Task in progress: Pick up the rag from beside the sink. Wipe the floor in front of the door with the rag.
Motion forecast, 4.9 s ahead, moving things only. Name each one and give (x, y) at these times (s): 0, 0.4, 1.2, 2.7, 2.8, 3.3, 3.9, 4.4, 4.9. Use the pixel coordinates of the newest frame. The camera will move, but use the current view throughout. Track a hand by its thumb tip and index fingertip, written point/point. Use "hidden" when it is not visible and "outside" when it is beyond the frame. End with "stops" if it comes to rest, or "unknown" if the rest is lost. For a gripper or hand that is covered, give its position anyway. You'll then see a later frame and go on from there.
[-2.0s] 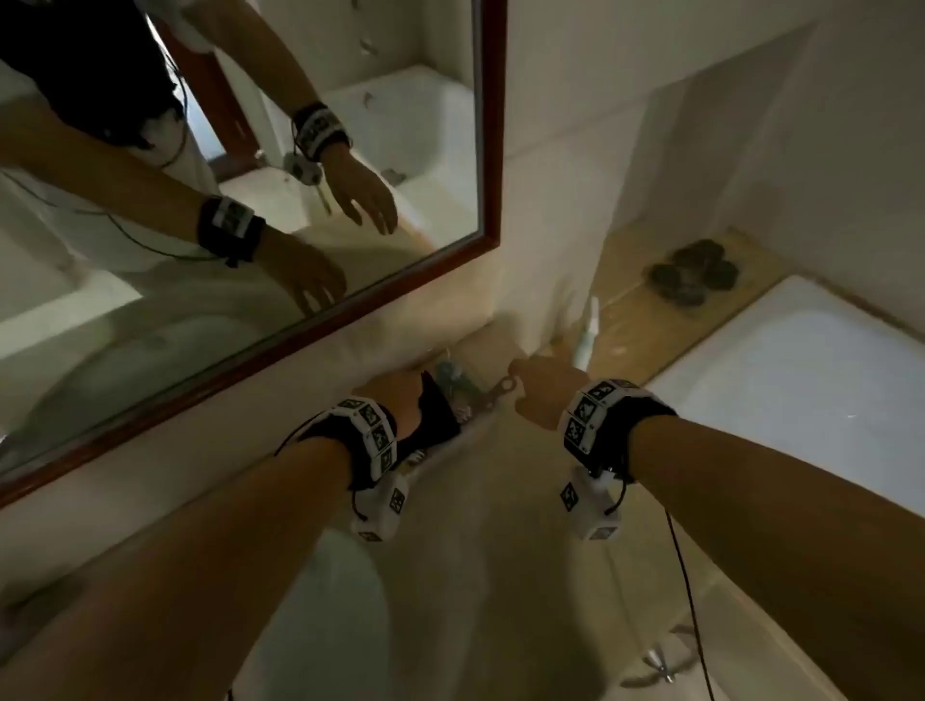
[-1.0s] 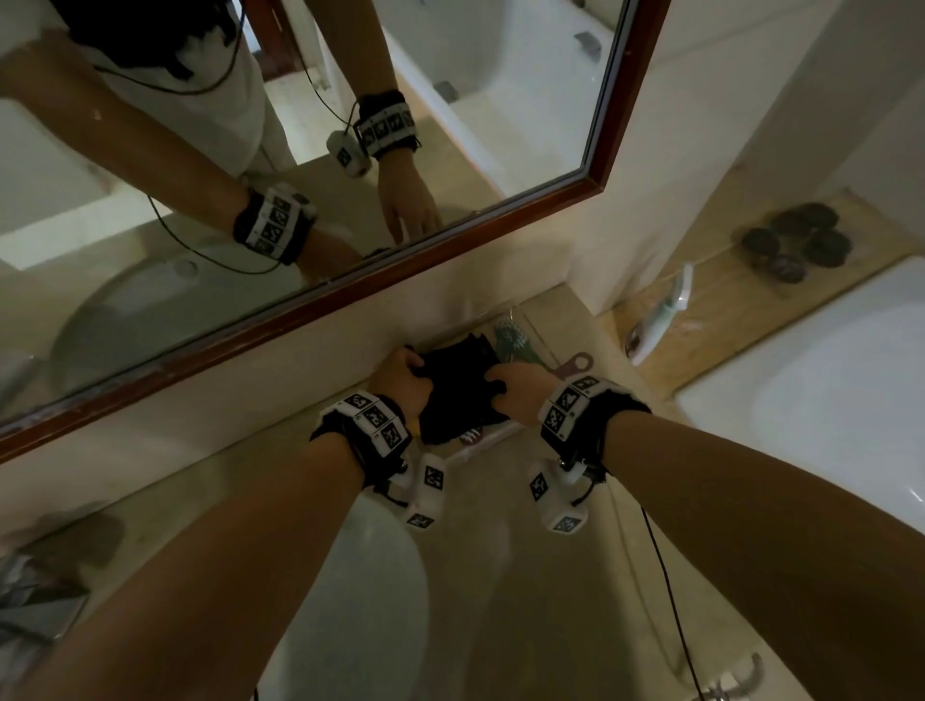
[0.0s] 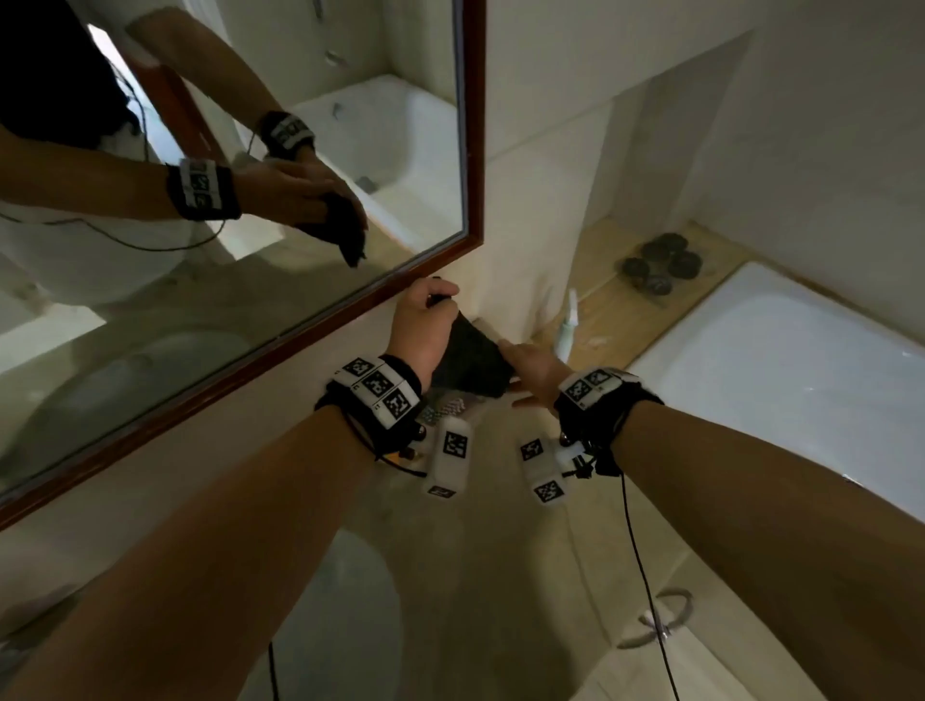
black rag: (470, 357) (783, 406) hidden hidden hidden hidden hidden outside outside
left hand: (450, 309)/(461, 288) (808, 339)/(862, 320) unknown
right hand: (496, 341)/(495, 356) (826, 401)/(806, 419) unknown

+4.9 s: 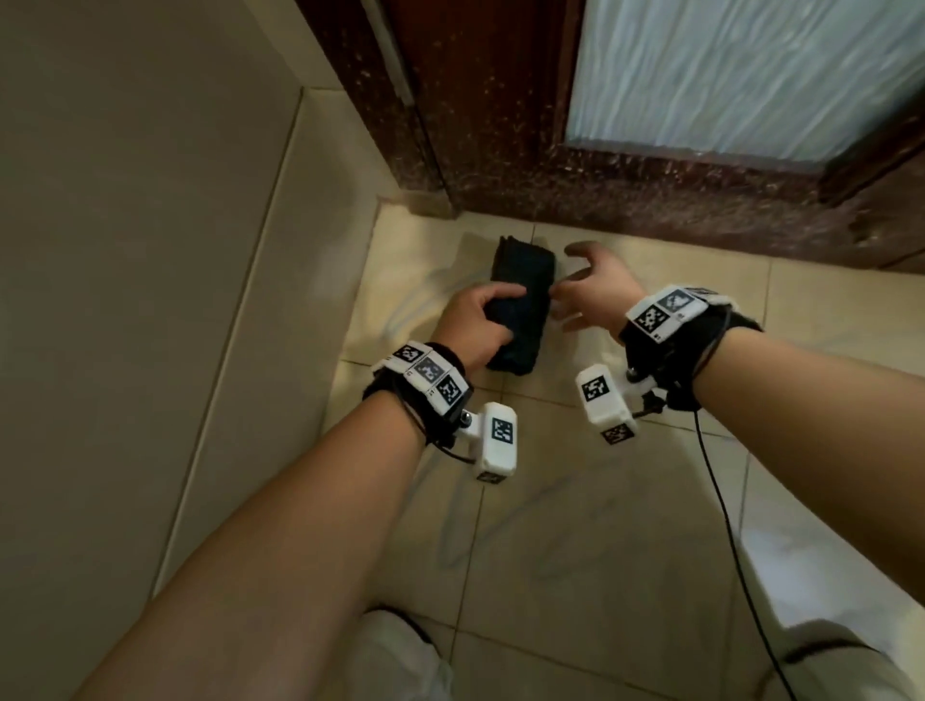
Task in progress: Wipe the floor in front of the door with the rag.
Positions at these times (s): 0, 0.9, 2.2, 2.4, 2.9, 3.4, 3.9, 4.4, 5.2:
black rag: (522, 304) (499, 318) (493, 309) (491, 309) (434, 301) (471, 305) (502, 309) (419, 300) (382, 288)
left hand: (509, 340)/(522, 292) (481, 348)/(500, 308) (497, 349)/(502, 308) (494, 348)/(501, 306) (443, 333)/(444, 290) (478, 343)/(484, 300) (502, 357)/(511, 303) (429, 339)/(429, 294) (394, 323)/(391, 281)
right hand: (553, 294)/(567, 254) (601, 344)/(628, 273) (615, 359)/(651, 289) (614, 359)/(652, 287) (614, 360)/(650, 288) (613, 358)/(653, 286) (613, 361)/(648, 291) (619, 366)/(631, 283) (619, 362)/(625, 284)

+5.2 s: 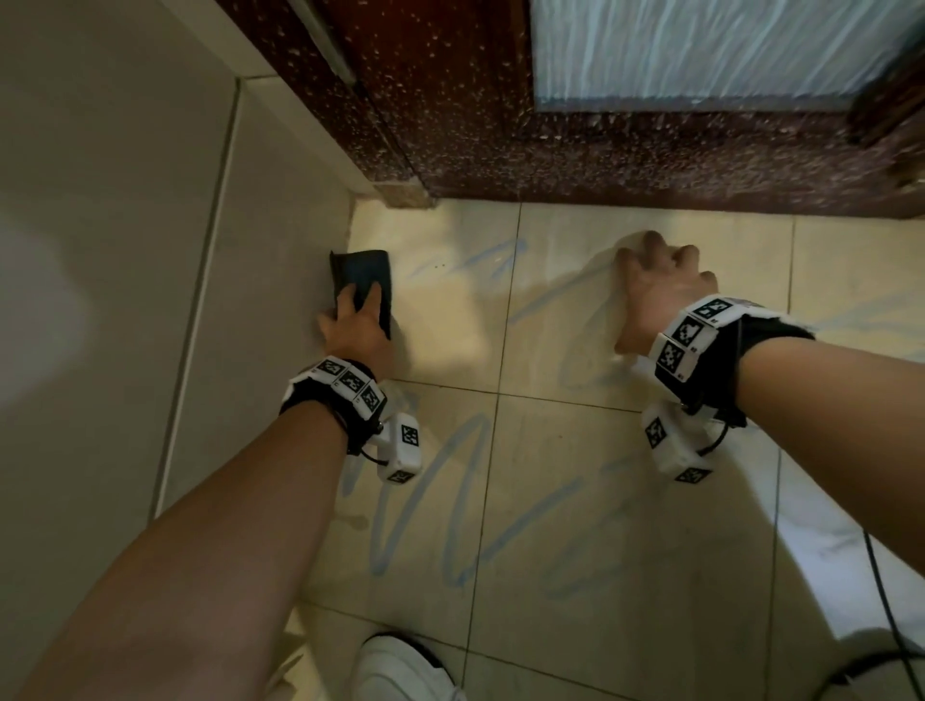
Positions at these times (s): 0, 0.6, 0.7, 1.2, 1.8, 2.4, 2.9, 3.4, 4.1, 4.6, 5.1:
black rag: (363, 292) (472, 264) (477, 272) (486, 283) (484, 237) (401, 264) (364, 311) (454, 322) (489, 243) (393, 273) (447, 298)
left hand: (378, 328)/(373, 283) (474, 320)/(485, 262) (479, 324)/(490, 269) (485, 328)/(493, 270) (487, 296)/(496, 226) (411, 305)/(411, 243) (371, 347)/(368, 292) (462, 364)/(467, 302) (494, 290)/(505, 228) (406, 314)/(405, 258) (448, 350)/(464, 285)

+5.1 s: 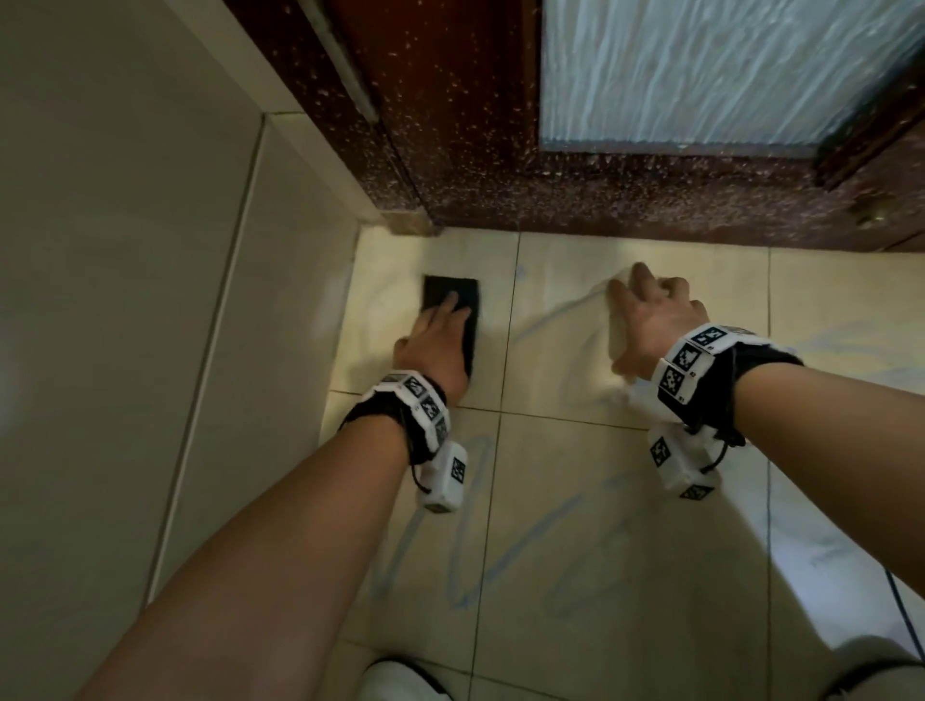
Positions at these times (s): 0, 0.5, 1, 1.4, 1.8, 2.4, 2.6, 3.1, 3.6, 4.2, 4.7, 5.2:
black rag: (451, 319) (381, 313) (400, 320) (529, 311) (549, 344) (531, 311) (519, 292) (527, 297) (713, 325) (581, 305) (505, 334) (600, 353)
left hand: (452, 369)/(467, 308) (415, 345)/(397, 306) (422, 346)/(412, 318) (531, 343)/(533, 302) (539, 363)/(541, 319) (526, 363)/(550, 308) (520, 341)/(526, 273) (529, 343)/(532, 264) (689, 376)/(721, 298) (576, 357)/(587, 274) (515, 378)/(508, 302) (609, 403)/(609, 318)
right hand: (617, 371)/(616, 287) (619, 374)/(615, 307) (718, 367)/(724, 311) (782, 418)/(791, 355) (813, 405)/(821, 344) (754, 395)/(798, 327) (754, 394)/(798, 324) (750, 390)/(800, 315) (747, 389)/(804, 309) (750, 390)/(799, 313) stops

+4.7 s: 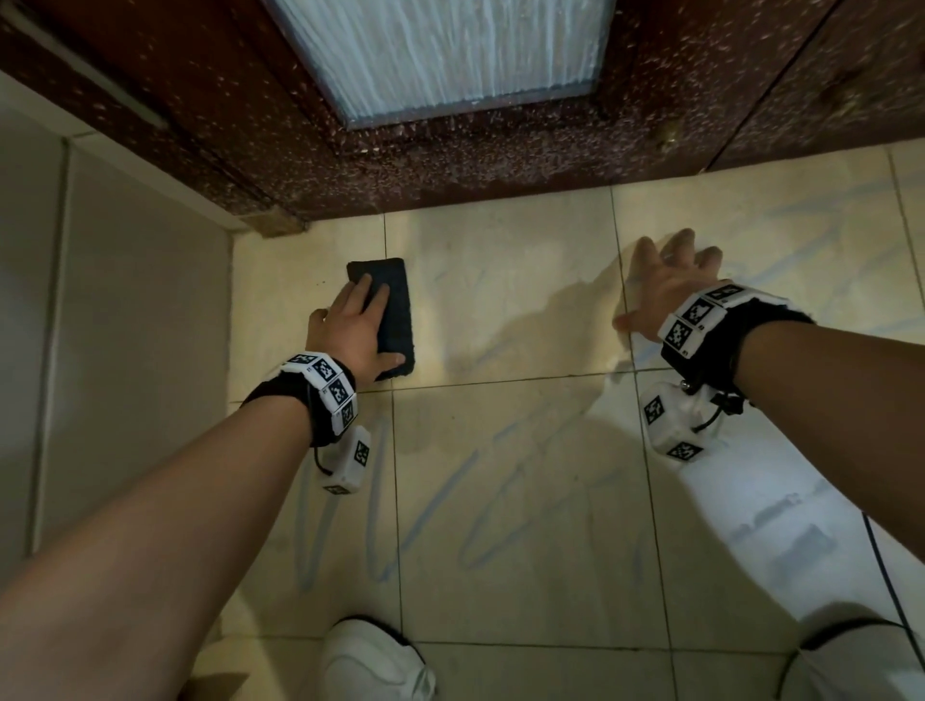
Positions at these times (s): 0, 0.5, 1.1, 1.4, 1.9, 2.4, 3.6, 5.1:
black rag: (383, 314) (470, 315) (556, 303) (428, 295) (409, 285) (514, 253) (497, 312) (572, 290)
left hand: (400, 354)/(380, 282) (487, 360)/(473, 280) (570, 350)/(558, 269) (450, 335)/(425, 261) (429, 323)/(406, 250) (527, 298)/(521, 217) (516, 356)/(495, 274) (573, 342)/(580, 259)

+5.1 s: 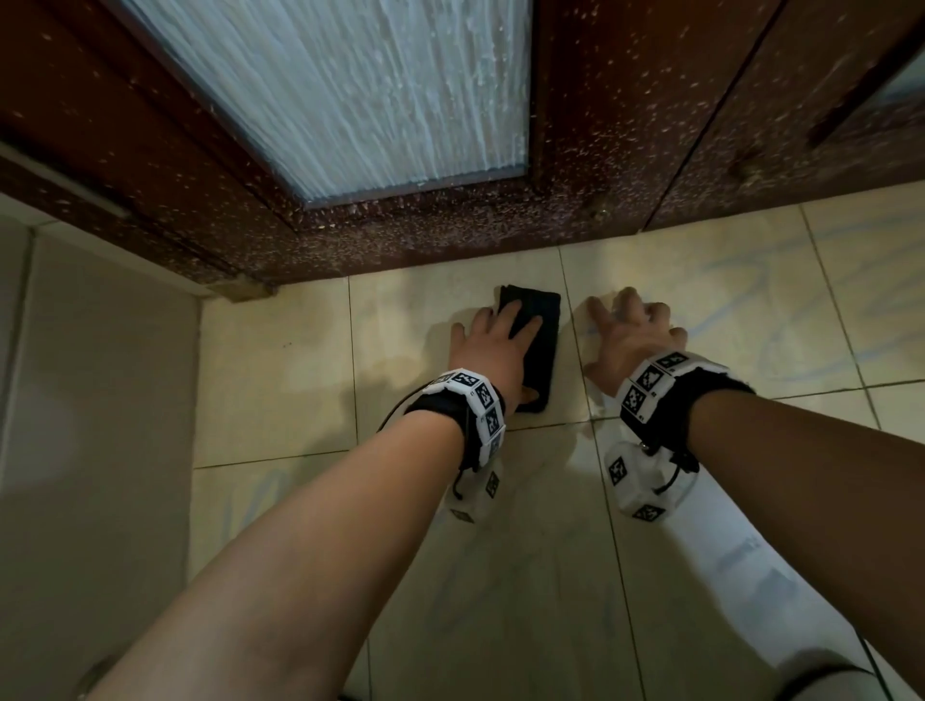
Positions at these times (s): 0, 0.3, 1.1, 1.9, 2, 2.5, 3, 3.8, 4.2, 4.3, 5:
black rag: (529, 344) (448, 362) (421, 370) (616, 360) (626, 353) (581, 359) (575, 352) (522, 346) (656, 315) (681, 313) (601, 322)
left hand: (533, 394)/(535, 315) (444, 413)/(452, 329) (424, 378)/(389, 354) (609, 361)/(610, 333) (587, 358)/(589, 336) (446, 370)/(447, 343) (440, 378)/(443, 335) (455, 384)/(448, 329) stops
right hand: (589, 369)/(593, 299) (587, 369)/(595, 300) (569, 386)/(562, 341) (633, 369)/(633, 358) (645, 359)/(647, 350) (609, 349)/(616, 323) (575, 376)/(578, 323) (537, 376)/(518, 329) (647, 336)/(653, 286) (665, 332)/(678, 283) (593, 338)/(591, 291)

